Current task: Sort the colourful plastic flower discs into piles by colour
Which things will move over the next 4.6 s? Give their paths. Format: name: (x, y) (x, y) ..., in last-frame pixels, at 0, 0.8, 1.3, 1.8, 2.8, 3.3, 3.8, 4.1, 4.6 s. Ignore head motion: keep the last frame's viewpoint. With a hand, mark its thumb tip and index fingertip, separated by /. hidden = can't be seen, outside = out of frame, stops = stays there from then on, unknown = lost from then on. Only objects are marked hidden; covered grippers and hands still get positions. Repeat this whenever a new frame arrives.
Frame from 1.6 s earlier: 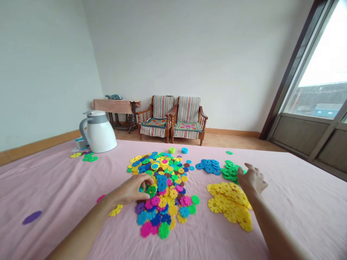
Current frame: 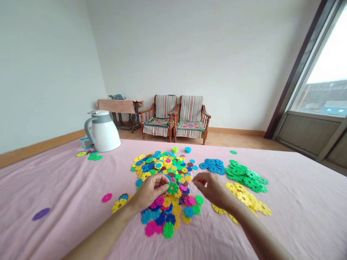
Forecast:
green flower disc: (173, 188) (237, 168) hidden hidden hidden hidden hidden hidden hidden
pink flower disc: (107, 197) (107, 197) (107, 197) (134, 189) hidden hidden hidden hidden hidden
yellow flower disc: (119, 207) (119, 207) (119, 207) (137, 195) hidden hidden hidden hidden hidden
yellow flower disc: hidden hidden hidden hidden hidden hidden (189, 180) (224, 190) hidden
left hand: (171, 186)/(167, 186) (167, 179)/(166, 182) (110, 212)/(119, 190) (136, 200)/(140, 192) (160, 170)/(161, 172) (160, 171)/(160, 173) (168, 180)/(169, 180) (166, 189)/(165, 184) (166, 192)/(166, 184)
right hand: (197, 183)/(195, 188) (236, 163)/(236, 164) (203, 174)/(203, 181) (202, 176)/(201, 184) (192, 182)/(193, 191) (186, 187)/(186, 196) (192, 178)/(189, 178) (226, 184)/(225, 191) (206, 184)/(205, 187)

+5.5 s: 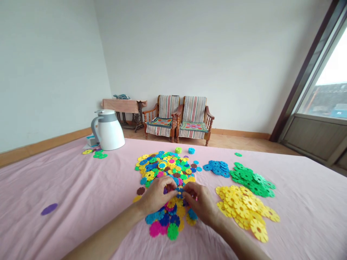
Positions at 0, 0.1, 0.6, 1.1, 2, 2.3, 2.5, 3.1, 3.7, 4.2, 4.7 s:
blue flower disc: (181, 192) (187, 189) hidden hidden hidden hidden hidden hidden hidden hidden hidden
green flower disc: hidden hidden hidden hidden hidden hidden hidden (177, 191) (252, 171) hidden hidden
left hand: (177, 189)/(176, 190) (176, 187)/(177, 184) (173, 185)/(178, 181) (176, 185)/(179, 184) (150, 181)/(151, 180) (149, 188)/(155, 179) (153, 179)/(153, 182) (175, 191)/(176, 188) (148, 194)/(151, 191) (147, 198)/(149, 193) (148, 201)/(149, 193)
right hand: (187, 192)/(184, 194) (193, 187)/(192, 192) (212, 174)/(208, 173) (192, 190)/(193, 198) (207, 178)/(203, 181) (205, 180)/(202, 182) (204, 181)/(200, 183) (185, 192)/(181, 190) (256, 172)/(256, 169) (237, 178)/(233, 180) (237, 177)/(230, 175)

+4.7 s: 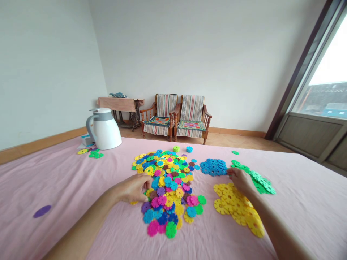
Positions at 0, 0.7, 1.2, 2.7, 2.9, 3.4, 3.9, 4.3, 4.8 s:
yellow flower disc: hidden hidden hidden hidden (165, 175) (191, 178) hidden hidden hidden
green flower disc: hidden hidden hidden hidden hidden hidden (152, 174) (159, 173) (206, 173)
left hand: (145, 200)/(147, 192) (146, 198)/(149, 190) (167, 183)/(164, 181) (154, 171)/(153, 176) (164, 177)/(164, 176) (165, 177)/(167, 172) (155, 177)/(159, 171) (158, 171)/(160, 172) (169, 181)/(172, 182)
right hand: (234, 175)/(227, 173) (237, 174)/(231, 169) (186, 187)/(182, 185) (225, 168)/(222, 166) (204, 175)/(199, 175) (197, 180)/(195, 184) (234, 183)/(236, 189) (202, 181)/(198, 182) (211, 173)/(210, 175)

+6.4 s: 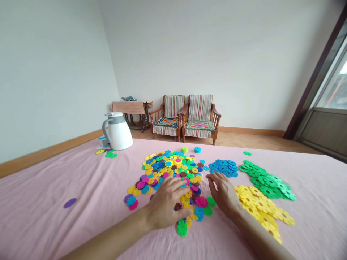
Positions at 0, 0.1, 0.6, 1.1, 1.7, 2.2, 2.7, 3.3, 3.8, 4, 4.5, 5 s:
yellow flower disc: hidden hidden hidden hidden hidden hidden hidden hidden (168, 180) (169, 179) (200, 182) hidden
small green flower disc: (182, 228) (182, 228) (165, 236) (149, 226) stops
left hand: (191, 212)/(192, 189) (210, 227)/(206, 191) (179, 217)/(187, 213) (142, 187)/(149, 187) (145, 182)/(152, 179) (174, 196)/(180, 187) (149, 180)/(157, 175) (170, 189)/(174, 183) (165, 177)/(166, 181) (166, 176)/(166, 182) (173, 185)/(176, 189) (159, 188)/(162, 185)
right hand: (210, 179)/(205, 180) (211, 179)/(207, 179) (211, 180)/(206, 180) (211, 179)/(206, 180) (210, 180)/(206, 181) (210, 181)/(206, 182) (210, 181)/(206, 182) (209, 182)/(205, 183) (209, 181)/(204, 183) (205, 182)/(201, 184) (204, 181)/(202, 183) (240, 183)/(242, 190)

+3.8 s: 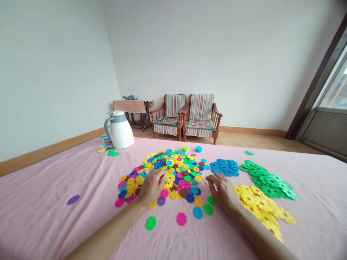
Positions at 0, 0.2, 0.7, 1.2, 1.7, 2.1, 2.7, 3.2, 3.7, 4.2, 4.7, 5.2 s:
yellow flower disc: (170, 178) (171, 177) (201, 181) hidden hidden hidden hidden hidden hidden hidden hidden hidden
yellow flower disc: hidden hidden hidden (168, 183) (167, 182) (165, 183) (187, 189) hidden hidden hidden hidden hidden
yellow flower disc: hidden hidden hidden hidden hidden hidden (175, 191) (175, 189) (184, 190) (189, 194) hidden hidden
left hand: (166, 176)/(167, 180) (167, 175)/(168, 180) (175, 184)/(178, 188) (161, 186)/(164, 184) (164, 175)/(170, 176) (164, 187)/(169, 181) (186, 185)/(184, 185) (177, 184)/(182, 181) (186, 189)/(183, 185) (186, 186)/(185, 185) (175, 175)/(176, 177) (191, 205)/(196, 194)
right hand: (210, 181)/(205, 182) (206, 182)/(202, 183) (205, 180)/(203, 182) (242, 183)/(243, 190) (231, 178)/(230, 182) (224, 177)/(222, 179) (191, 190)/(193, 192) (233, 182)/(232, 188) (195, 194)/(193, 193) (195, 191)/(193, 190) (240, 183)/(240, 189) (230, 178)/(227, 181)

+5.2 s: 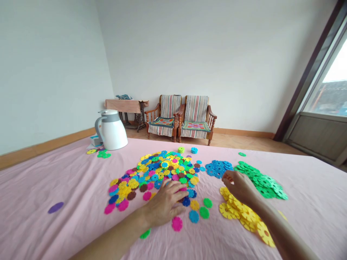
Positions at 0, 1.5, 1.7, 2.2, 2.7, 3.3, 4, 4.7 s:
blue flower disc: hidden hidden hidden hidden hidden hidden (181, 194) (224, 171)
left hand: (187, 209)/(192, 197) (200, 238)/(208, 220) (184, 205)/(189, 199) (146, 188)/(151, 188) (144, 184)/(151, 180) (154, 183)/(152, 185) (180, 190)/(180, 195) (177, 188)/(181, 192)
right hand: (226, 180)/(223, 183) (206, 184)/(201, 182) (206, 185)/(201, 183) (207, 186)/(201, 184) (207, 187)/(201, 185) (206, 187)/(200, 185) (189, 194)/(185, 193) (226, 169)/(225, 169)

